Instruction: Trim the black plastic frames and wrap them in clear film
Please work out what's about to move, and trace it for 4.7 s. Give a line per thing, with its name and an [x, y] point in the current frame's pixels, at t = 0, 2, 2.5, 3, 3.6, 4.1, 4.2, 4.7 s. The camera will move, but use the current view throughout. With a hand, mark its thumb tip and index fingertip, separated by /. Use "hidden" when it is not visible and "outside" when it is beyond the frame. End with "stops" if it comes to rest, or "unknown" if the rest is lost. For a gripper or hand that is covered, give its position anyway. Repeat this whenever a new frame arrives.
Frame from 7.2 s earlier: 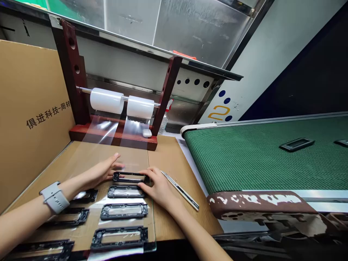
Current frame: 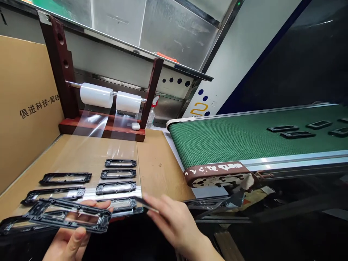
long black plastic frame: hidden [56, 228] [83, 240] [82, 161] [75, 164] stops
silver utility knife: [149, 206] [158, 229] [170, 170] [170, 170] [170, 170] [170, 170] [170, 170] [170, 166]
right hand: [155, 204]/[145, 191] [139, 225]/[130, 215] [116, 216]/[105, 203] [97, 168]/[100, 161] [93, 168]/[95, 161] [97, 168]/[99, 161] [100, 168]/[101, 162] [167, 167]/[169, 162]

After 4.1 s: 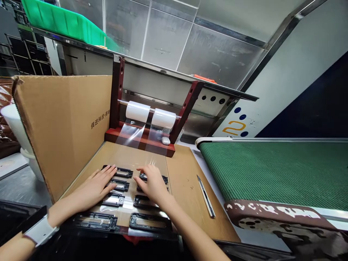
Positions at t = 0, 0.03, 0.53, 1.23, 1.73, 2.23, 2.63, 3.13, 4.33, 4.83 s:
silver utility knife: [206, 196] [206, 196] [203, 191] [164, 215] [151, 214] [161, 214] [177, 217] [162, 199] [169, 198] [184, 200]
left hand: [117, 184]/[118, 169] [117, 184]/[118, 169] [119, 183]/[127, 167] [127, 213]/[142, 190] [129, 219]/[141, 194] [129, 218]/[142, 193] [128, 218]/[142, 193] [135, 198]/[141, 180] stops
right hand: [135, 178]/[136, 172] [138, 179]/[138, 173] [200, 192]/[202, 186] [171, 219]/[161, 208] [158, 216]/[146, 208] [171, 217]/[159, 211] [187, 220]/[175, 214] [174, 205]/[163, 196] [176, 200]/[167, 195] [196, 202]/[184, 197]

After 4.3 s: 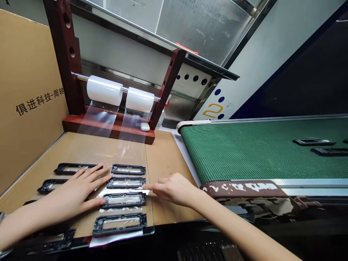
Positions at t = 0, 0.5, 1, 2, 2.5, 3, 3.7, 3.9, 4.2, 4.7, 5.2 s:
silver utility knife: [145, 189] [160, 189] [123, 174] [142, 175] [157, 171] [75, 172] [76, 174] [86, 174] [102, 174] [98, 179] [54, 193]
left hand: [105, 196]/[113, 174] [106, 194]/[113, 173] [111, 180]/[115, 164] unknown
right hand: [153, 190]/[144, 186] [172, 189]/[161, 185] [130, 174]/[122, 170] [151, 174]/[142, 172] [168, 174]/[158, 169] [83, 174]/[75, 168] [87, 173]/[76, 169] [97, 172]/[88, 170] [113, 173]/[104, 172] [112, 180]/[101, 174] [67, 191]/[55, 186]

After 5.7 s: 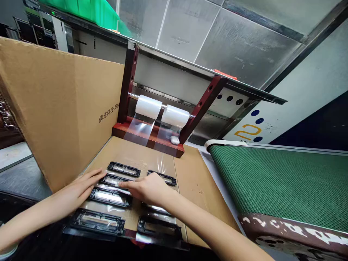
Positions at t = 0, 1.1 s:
silver utility knife: [121, 188] [124, 202]
left hand: [95, 182]/[105, 173] [80, 200]/[95, 183]
right hand: [130, 189]/[120, 184] [139, 206]/[128, 196]

